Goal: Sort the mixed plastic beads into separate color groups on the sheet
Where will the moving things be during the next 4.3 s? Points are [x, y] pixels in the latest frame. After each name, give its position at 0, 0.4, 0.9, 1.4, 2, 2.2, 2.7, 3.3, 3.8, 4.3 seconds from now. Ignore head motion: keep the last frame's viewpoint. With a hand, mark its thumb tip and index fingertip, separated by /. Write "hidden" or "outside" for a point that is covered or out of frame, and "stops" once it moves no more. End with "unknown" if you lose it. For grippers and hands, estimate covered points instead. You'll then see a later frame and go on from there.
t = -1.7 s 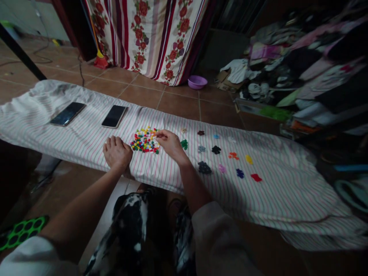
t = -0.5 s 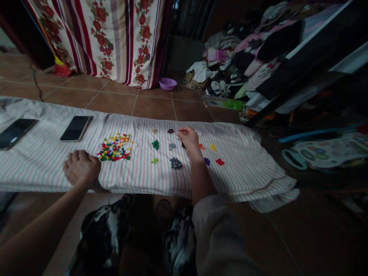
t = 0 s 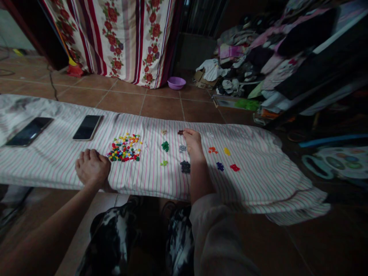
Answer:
brown bead: hidden hidden hidden hidden hidden hidden hidden hidden [137, 140] [180, 131]

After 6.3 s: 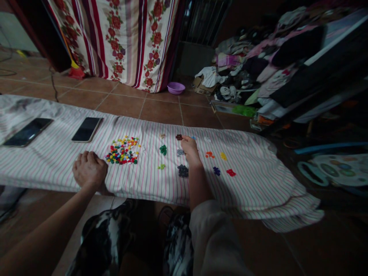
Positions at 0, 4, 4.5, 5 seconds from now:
right hand: [182, 141]/[179, 137] [109, 150]/[106, 152] [112, 152]/[111, 152] [111, 151]/[108, 153]

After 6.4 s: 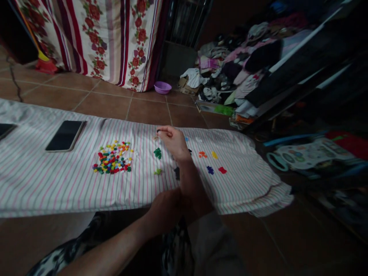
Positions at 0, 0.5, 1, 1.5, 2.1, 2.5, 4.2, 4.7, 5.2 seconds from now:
light blue bead: [158, 131] [191, 146] [189, 146] [190, 140] hidden hidden hidden hidden hidden
dark green bead: hidden hidden hidden hidden hidden hidden hidden [102, 156] [116, 148]
left hand: [184, 201]/[185, 204] [186, 230]/[191, 228] [183, 234]/[186, 233] [178, 235]/[179, 240] [194, 237]/[196, 230] [190, 244]/[179, 237] [167, 233]/[152, 235] [168, 232]/[155, 235] [169, 234]/[163, 239]
right hand: [157, 132]/[155, 130] [196, 147]/[190, 145] [192, 149]/[187, 147] [195, 144]/[189, 139] [155, 143]/[149, 141] [126, 153]/[120, 151] [107, 157]/[104, 157] [105, 156]/[102, 157] [120, 150]/[115, 150]

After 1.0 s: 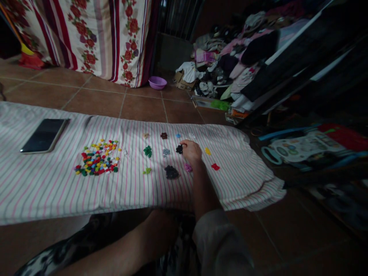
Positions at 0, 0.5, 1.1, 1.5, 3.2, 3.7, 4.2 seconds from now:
dark green bead: hidden hidden hidden hidden hidden [85, 156] [101, 147]
left hand: [172, 234]/[176, 233] [167, 236]/[168, 240] [181, 239]/[185, 232] [176, 247]/[167, 239] [151, 237]/[138, 238] [153, 236]/[140, 239] [155, 237]/[148, 242]
right hand: [185, 146]/[179, 144] [187, 140]/[181, 136] [143, 141]/[138, 139] [112, 152]/[106, 150] [92, 157]/[88, 156] [89, 156]/[85, 157] [105, 149]/[100, 149]

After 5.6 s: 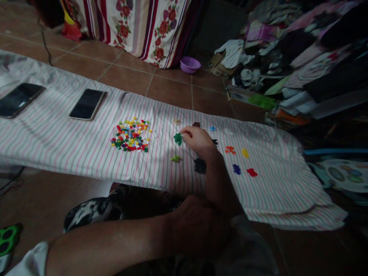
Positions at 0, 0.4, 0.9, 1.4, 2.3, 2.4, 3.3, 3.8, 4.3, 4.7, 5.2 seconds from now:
pile of mixed colored beads: [132, 135] [132, 135] [136, 134] [139, 133] [139, 136] [139, 136] [135, 136] [133, 139] [136, 140] stops
left hand: [225, 238]/[212, 237] [224, 233]/[206, 226] [137, 147]/[124, 126] [137, 139]/[132, 121] [133, 123]/[137, 121] [131, 123]/[134, 121] [153, 132]/[154, 124] [144, 146]/[148, 138] [132, 148]/[136, 133] [140, 157]/[136, 129] [144, 152]/[141, 130]
right hand: [185, 134]/[179, 135] [171, 134]/[166, 134] [150, 147]/[148, 145] [148, 143]/[143, 144] [159, 131]/[151, 127] [160, 131]/[153, 128] [162, 130]/[155, 130] [156, 131]/[151, 130] [153, 130]/[149, 129] [154, 130]/[146, 126] [151, 132]/[146, 132]

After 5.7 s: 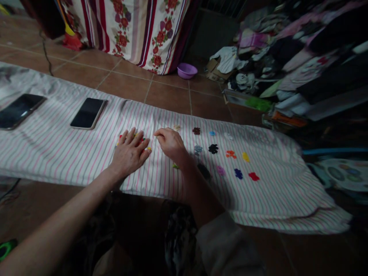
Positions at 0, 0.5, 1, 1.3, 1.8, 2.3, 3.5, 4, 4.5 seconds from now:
lime green bead: [155, 134] [175, 132] [181, 150] [177, 159] [175, 160] [175, 163] hidden hidden hidden
left hand: [150, 152]/[151, 141] [152, 159]/[155, 146] [149, 154]/[151, 146] [149, 155]/[151, 146] [149, 153]/[149, 146] [149, 153]/[149, 147] [143, 152]/[143, 142] [141, 159]/[137, 137] [141, 157]/[142, 140]
right hand: [160, 136]/[154, 136] [181, 135]/[172, 134] [188, 151]/[181, 152] [185, 162]/[177, 163] [185, 162]/[175, 163] [183, 164]/[175, 164] [153, 152]/[152, 152] [155, 151]/[152, 152] [162, 153]/[156, 153]

